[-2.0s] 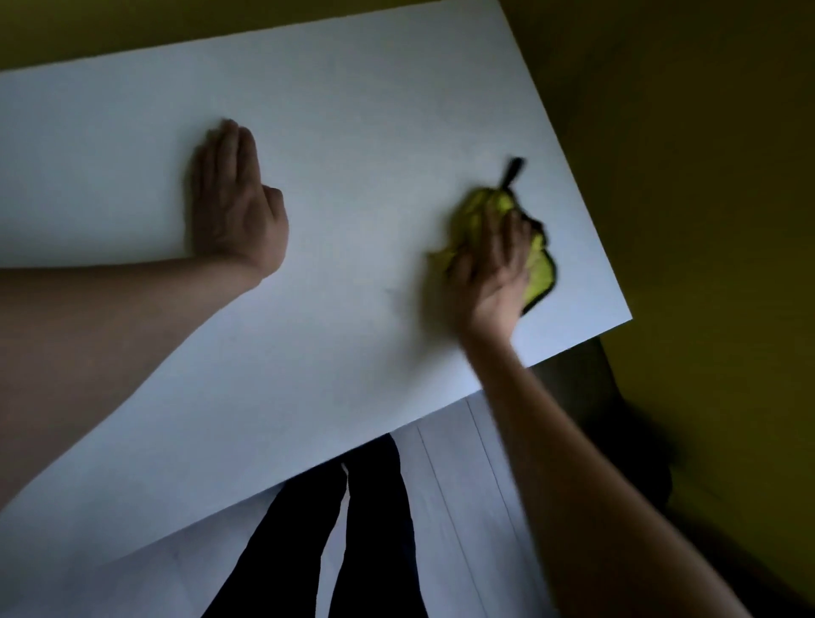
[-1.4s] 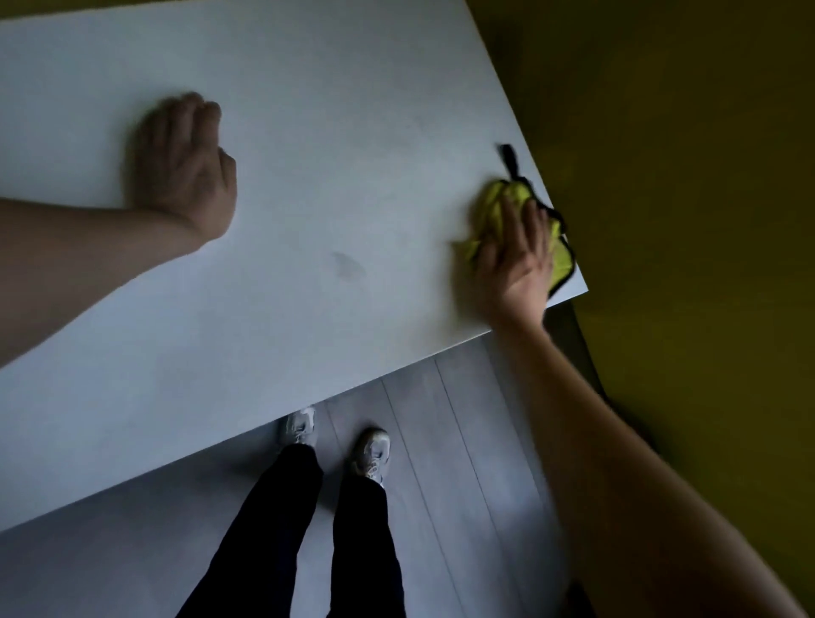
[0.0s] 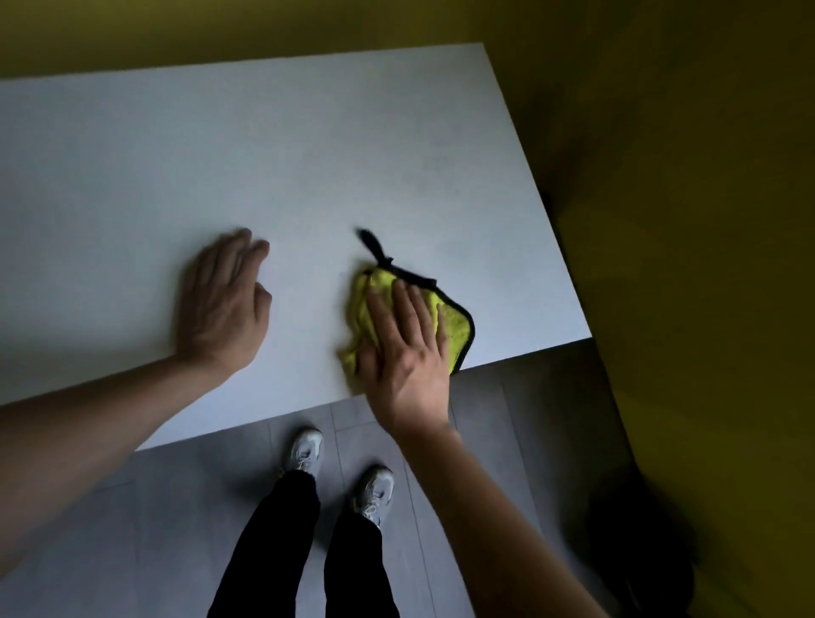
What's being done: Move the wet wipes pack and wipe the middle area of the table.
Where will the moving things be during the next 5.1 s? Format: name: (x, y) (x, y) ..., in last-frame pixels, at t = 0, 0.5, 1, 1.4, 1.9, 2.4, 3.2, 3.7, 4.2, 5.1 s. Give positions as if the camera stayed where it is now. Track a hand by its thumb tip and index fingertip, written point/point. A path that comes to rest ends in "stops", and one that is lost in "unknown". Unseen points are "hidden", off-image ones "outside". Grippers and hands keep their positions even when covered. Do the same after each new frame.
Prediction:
yellow cleaning cloth with black trim: (407, 325) (529, 244) (516, 167) (488, 78) (504, 119) (498, 98) (532, 201) (523, 166) (554, 251) (574, 334)
left hand: (254, 285)/(257, 247) (394, 246)/(397, 211) (403, 150)/(402, 118) (404, 153)/(402, 110) (402, 160)/(403, 114) (403, 157)/(403, 116) (405, 153)/(403, 114) (415, 171)/(415, 136) (408, 265)/(419, 215) (405, 267)/(417, 220)
right hand: (366, 341)/(377, 293) (499, 241)/(524, 206) (507, 148)/(531, 150) (475, 54)/(499, 63) (501, 98)/(518, 109) (487, 81)/(505, 91) (530, 189)/(545, 199) (514, 153)/(532, 160) (546, 238)/(562, 246) (579, 323)/(606, 345)

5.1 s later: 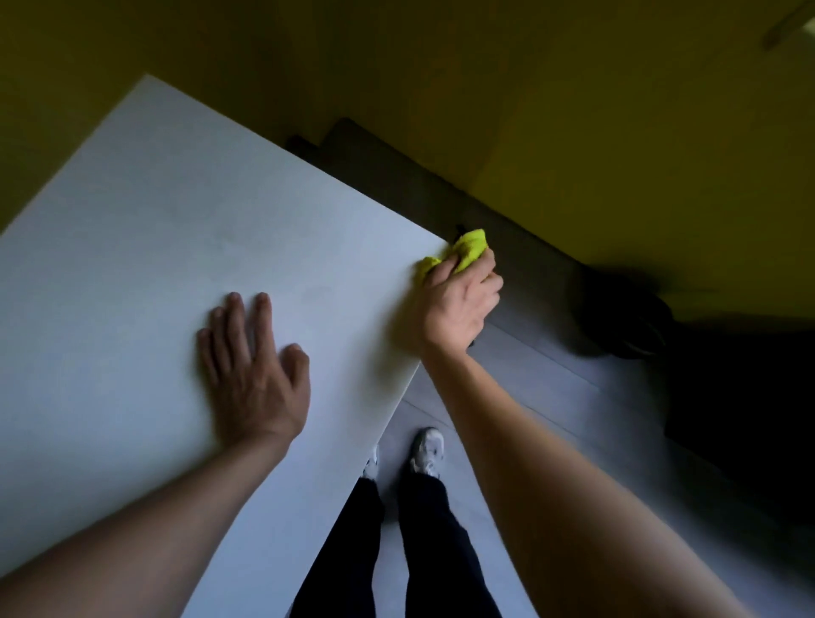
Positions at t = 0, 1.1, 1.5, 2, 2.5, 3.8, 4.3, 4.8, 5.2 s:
yellow cleaning cloth with black trim: (458, 268) (381, 403) (435, 301) (373, 416) (317, 520) (307, 541) (282, 582) outside outside
left hand: (287, 349)/(256, 302) (225, 519)/(215, 454) (224, 517)/(215, 453) (225, 524)/(216, 455) (224, 526)/(215, 456) (227, 517)/(215, 458) outside outside outside
right hand: (455, 259)/(487, 253) (369, 400)/(420, 383) (430, 300)/(469, 295) (365, 415)/(414, 399) (304, 526)/(361, 498) (293, 552)/(348, 523) (270, 595)/(330, 561) outside outside

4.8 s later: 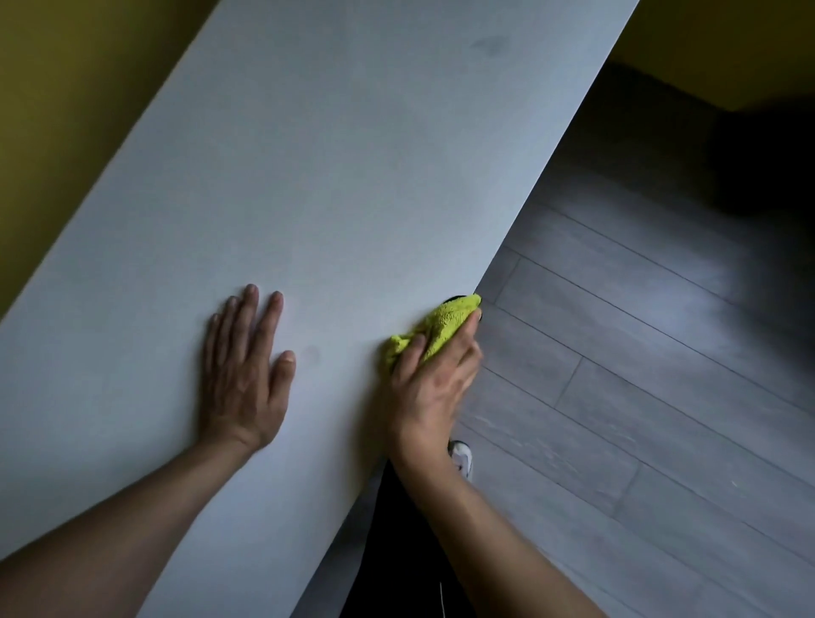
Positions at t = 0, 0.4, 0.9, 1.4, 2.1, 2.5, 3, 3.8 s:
yellow cleaning cloth with black trim: (434, 334) (495, 223) (388, 410) (404, 384) (409, 375) (309, 551) (338, 497) (272, 617)
left hand: (285, 350)/(269, 297) (285, 350)/(268, 296) (286, 349)/(268, 294) (286, 355)/(271, 299) (259, 436)/(256, 378) (114, 611)/(104, 544) (121, 607)/(105, 543) (128, 598)/(111, 540)
right hand: (419, 336)/(475, 315) (490, 219)/(541, 208) (374, 408)/(435, 388) (393, 385)/(450, 369) (396, 379)/(451, 362) (290, 551)/(353, 527) (322, 504)/(381, 485) outside/(318, 607)

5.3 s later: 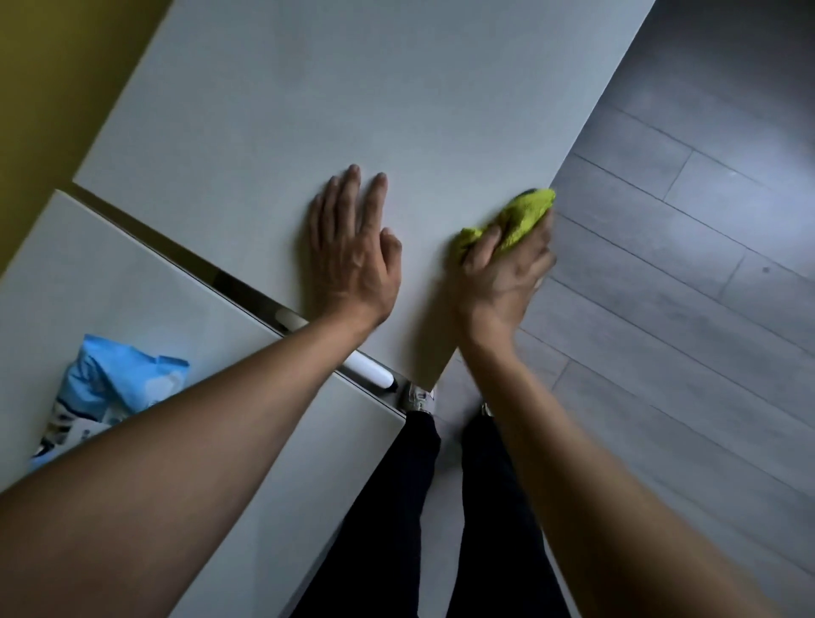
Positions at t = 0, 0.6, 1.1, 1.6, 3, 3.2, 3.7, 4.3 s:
yellow cleaning cloth with black trim: (509, 228) (566, 142) outside (218, 45) (187, 16) (179, 19) (374, 311) (321, 270)
left hand: (383, 230)/(373, 174) (372, 232)/(344, 177) (372, 225)/(341, 176) (364, 227)/(336, 175) (418, 163)/(365, 170) (416, 153)/(364, 166) (447, 184)/(408, 217) (449, 182)/(409, 214)
right hand: (495, 230)/(551, 212) (561, 123)/(608, 115) (388, 60)/outside (233, 89)/(174, 51) outside outside (399, 331)/(383, 362) (351, 290)/(330, 318)

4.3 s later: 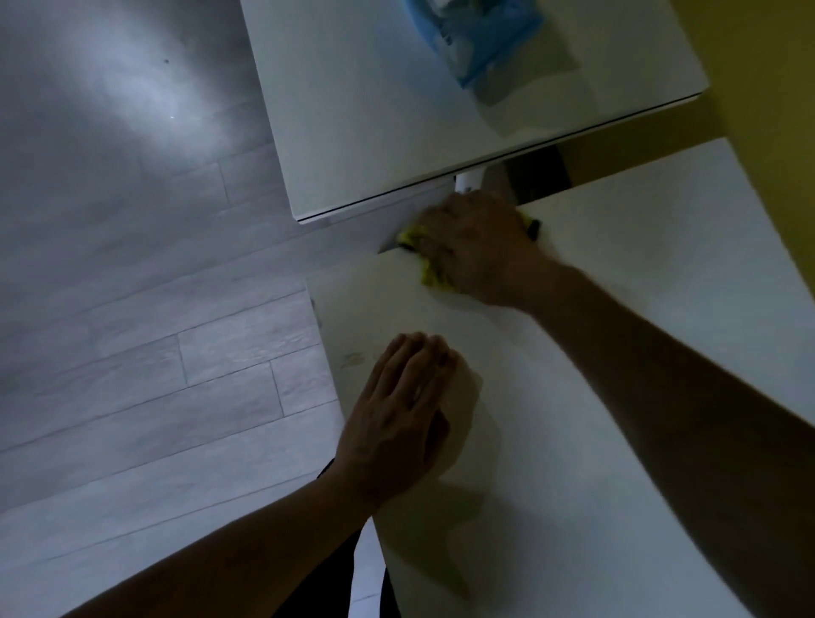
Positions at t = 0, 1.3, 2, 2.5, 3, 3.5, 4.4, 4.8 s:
yellow cleaning cloth with black trim: (458, 247) (630, 186) (637, 181) (725, 175) (749, 231) outside outside outside
left hand: (442, 406)/(441, 350) (462, 403)/(449, 346) (558, 310)/(586, 263) (556, 315)/(602, 267) (561, 317)/(605, 272) (567, 310)/(614, 270) (693, 608)/(735, 572) (706, 597)/(772, 590)
right hand: (420, 255)/(417, 226) (594, 170)/(605, 165) (593, 166)/(601, 172) (723, 138)/(734, 140) (726, 189)/(763, 184) outside outside outside

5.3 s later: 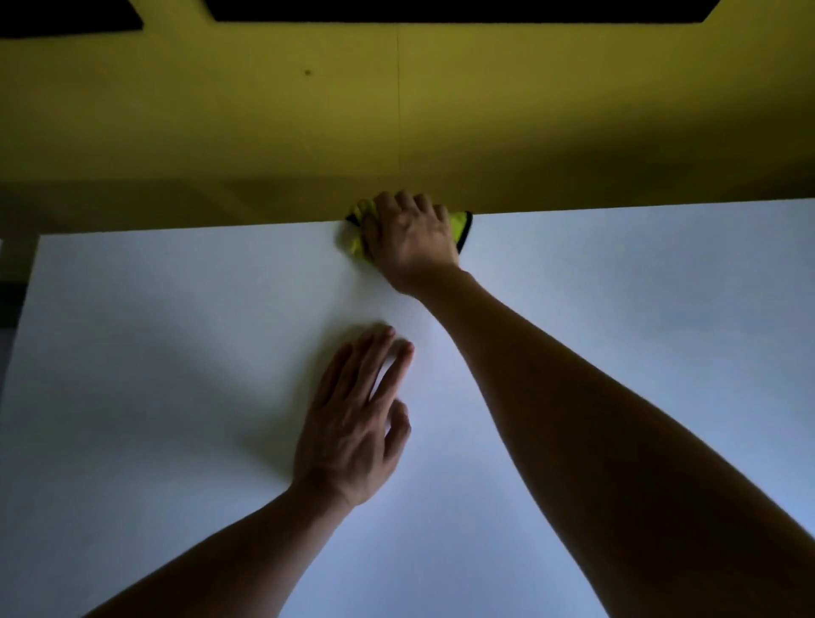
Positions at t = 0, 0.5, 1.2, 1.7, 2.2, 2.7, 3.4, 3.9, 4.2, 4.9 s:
yellow cleaning cloth with black trim: (406, 229) (515, 226) (610, 223) (659, 217) (607, 217) (726, 217) (775, 216) (796, 216) outside outside
left hand: (392, 398)/(400, 340) (393, 398)/(401, 341) (395, 395)/(394, 345) (617, 348)/(607, 296) (616, 343)/(608, 289) (616, 341)/(609, 292) (618, 344)/(611, 293) (621, 346)/(611, 296) (652, 337)/(621, 299) outside/(799, 280)
right hand: (372, 215)/(387, 215) (480, 213)/(490, 213) (576, 202)/(581, 205) (635, 203)/(635, 203) (579, 205)/(580, 203) (697, 196)/(689, 199) (755, 193)/(749, 200) (770, 203)/(760, 188) (783, 197)/(777, 199) outside

